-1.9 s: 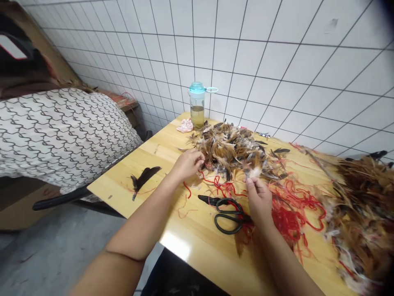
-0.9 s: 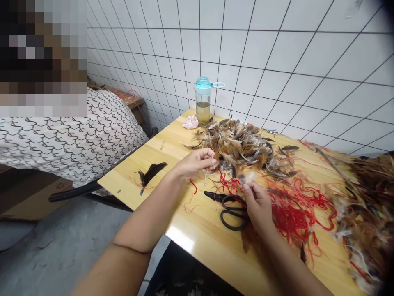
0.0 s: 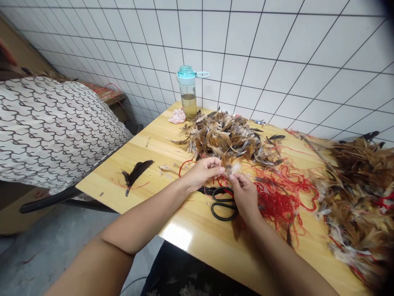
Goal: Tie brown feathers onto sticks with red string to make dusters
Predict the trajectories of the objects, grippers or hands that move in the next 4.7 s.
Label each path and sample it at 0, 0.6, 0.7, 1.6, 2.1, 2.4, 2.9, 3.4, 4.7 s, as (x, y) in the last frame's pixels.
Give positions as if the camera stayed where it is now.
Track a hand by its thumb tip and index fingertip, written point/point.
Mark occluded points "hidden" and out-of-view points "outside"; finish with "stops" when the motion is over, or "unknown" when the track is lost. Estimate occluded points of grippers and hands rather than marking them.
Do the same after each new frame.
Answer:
left hand: (228, 170)/(222, 170) (231, 173)/(223, 172) (231, 175)/(222, 173) (229, 175)/(223, 175) (192, 145)/(194, 144) (188, 148)/(186, 149) (192, 149)/(189, 149) (197, 149)/(196, 149) (228, 173)/(220, 172)

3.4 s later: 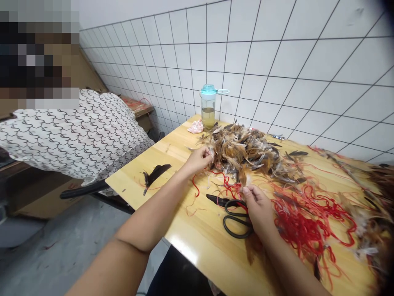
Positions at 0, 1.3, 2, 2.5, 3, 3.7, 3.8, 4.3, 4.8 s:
small bunch of brown and white feathers: (245, 178) (245, 179) (250, 177) (252, 179) (263, 175) (248, 179) (246, 178) (241, 182) (248, 179)
left hand: (212, 158)/(211, 157) (244, 184)/(235, 182) (238, 185)/(244, 179) (236, 181)/(238, 184) (233, 178)/(234, 183) (232, 178)/(228, 181) (232, 178)/(228, 180) (236, 180)/(233, 181) (231, 173)/(234, 175)
right hand: (243, 187)/(243, 195) (244, 187)/(243, 192) (248, 184)/(248, 189) (250, 184)/(251, 191) (258, 180)/(259, 186) (247, 186)/(246, 192) (245, 187)/(244, 193) (237, 190)/(241, 197) (247, 184)/(251, 192)

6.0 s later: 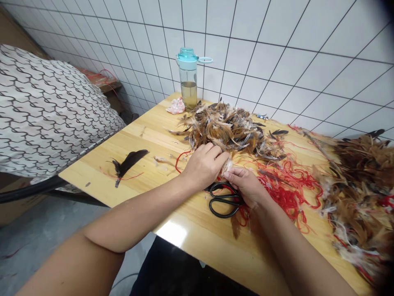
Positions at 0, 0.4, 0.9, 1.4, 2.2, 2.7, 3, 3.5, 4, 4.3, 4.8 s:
small bunch of brown and white feathers: (228, 165) (233, 160) (244, 157) (239, 158) (229, 164) (236, 159) (233, 159) (233, 159) (232, 161) stops
left hand: (225, 162)/(227, 156) (218, 153)/(223, 147) (220, 155)/(221, 153) (225, 162)/(225, 163) (227, 165)/(226, 157) (227, 164)/(223, 156) (228, 163)/(223, 153) (229, 163)/(223, 151) (229, 165)/(224, 153) (228, 165)/(224, 152) (228, 164)/(225, 148)
right hand: (222, 174)/(227, 178) (228, 167)/(232, 174) (237, 161)/(238, 168) (232, 164)/(234, 171) (225, 172)/(226, 177) (230, 168)/(230, 174) stops

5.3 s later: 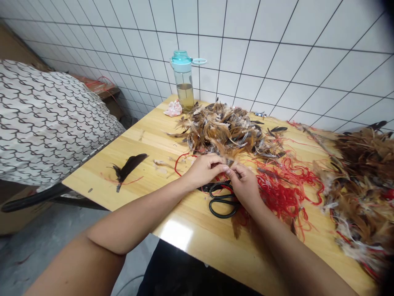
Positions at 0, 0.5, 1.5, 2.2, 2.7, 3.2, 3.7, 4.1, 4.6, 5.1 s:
black scissors: (222, 198) (230, 204) (223, 170) (242, 182) (245, 189) (249, 193) (241, 190) stops
small bunch of brown and white feathers: (231, 158) (279, 143) (285, 177) (296, 180) (279, 178) (270, 185) (259, 169) (252, 169) (251, 170) (243, 158)
left hand: (228, 167)/(225, 173) (229, 205)/(239, 195) (222, 175)/(230, 164) (246, 188)/(249, 176) (257, 190)/(254, 182) (268, 201)/(264, 196) (264, 180)/(254, 188) (261, 184)/(253, 186) (257, 183)/(249, 188) (248, 168)/(240, 172)
right hand: (227, 170)/(228, 177) (273, 154)/(270, 161) (285, 191)/(285, 201) (295, 194)/(294, 203) (284, 196)/(279, 198) (272, 198)/(270, 201) (260, 180)/(259, 190) (256, 186)/(253, 195) (254, 185)/(252, 193) (278, 173)/(270, 173)

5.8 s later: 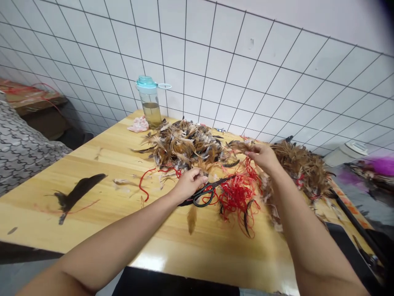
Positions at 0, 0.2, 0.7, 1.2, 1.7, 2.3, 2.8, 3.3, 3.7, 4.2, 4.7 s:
small bunch of brown and white feathers: (206, 168) (207, 168) (206, 170) (206, 167) (209, 167) (208, 171) (206, 169) (210, 171) (214, 173) (209, 180) (221, 175)
tangled piece of red string: (173, 172) (173, 172) (173, 172) (173, 172) (173, 172) (173, 172) (173, 172) (173, 172) (173, 172) (173, 172) (181, 172)
tuft of brown feathers: (240, 146) (250, 155) (267, 192) (258, 182) (257, 180) (341, 178) (299, 208) (287, 210) hidden hidden hidden
left hand: (208, 178)/(202, 182) (207, 179)/(202, 182) (206, 178)/(202, 181) (205, 178)/(202, 181) (207, 180)/(203, 183) (206, 180)/(201, 183) (206, 180)/(200, 183) (210, 182)/(205, 185) (219, 186)/(210, 189) (211, 187)/(206, 190) (181, 163)/(183, 163)
right hand: (246, 153)/(247, 155) (255, 160)/(255, 157) (274, 198)/(273, 196) (258, 182)/(261, 189) (250, 183)/(256, 188) (341, 179)/(349, 187) (307, 212)/(313, 221) (293, 218)/(289, 218) (214, 192)/(214, 194) (206, 190)/(208, 197) (217, 185)/(217, 194)

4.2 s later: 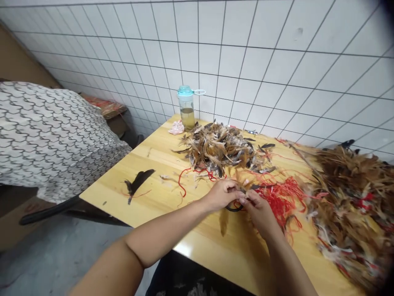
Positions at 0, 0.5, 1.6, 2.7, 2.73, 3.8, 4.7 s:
small bunch of brown and white feathers: (243, 187) (255, 183) (246, 186) stops
tangled piece of red string: (208, 173) (213, 175) (152, 148) (161, 162) stops
curved piece of red string: (180, 179) (180, 179) (180, 179) (176, 183) (176, 183) (211, 176) (215, 176)
left hand: (246, 195)/(239, 197) (215, 167)/(217, 168) (153, 142)/(151, 142) (162, 180)/(164, 180) (162, 180)/(164, 181) (203, 171)/(206, 173) (206, 170)/(206, 173)
right hand: (239, 197)/(242, 204) (252, 194)/(251, 202) (244, 197)/(245, 206) (244, 197)/(244, 205) (244, 197)/(245, 205) (249, 196)/(249, 205) (246, 195)/(247, 202)

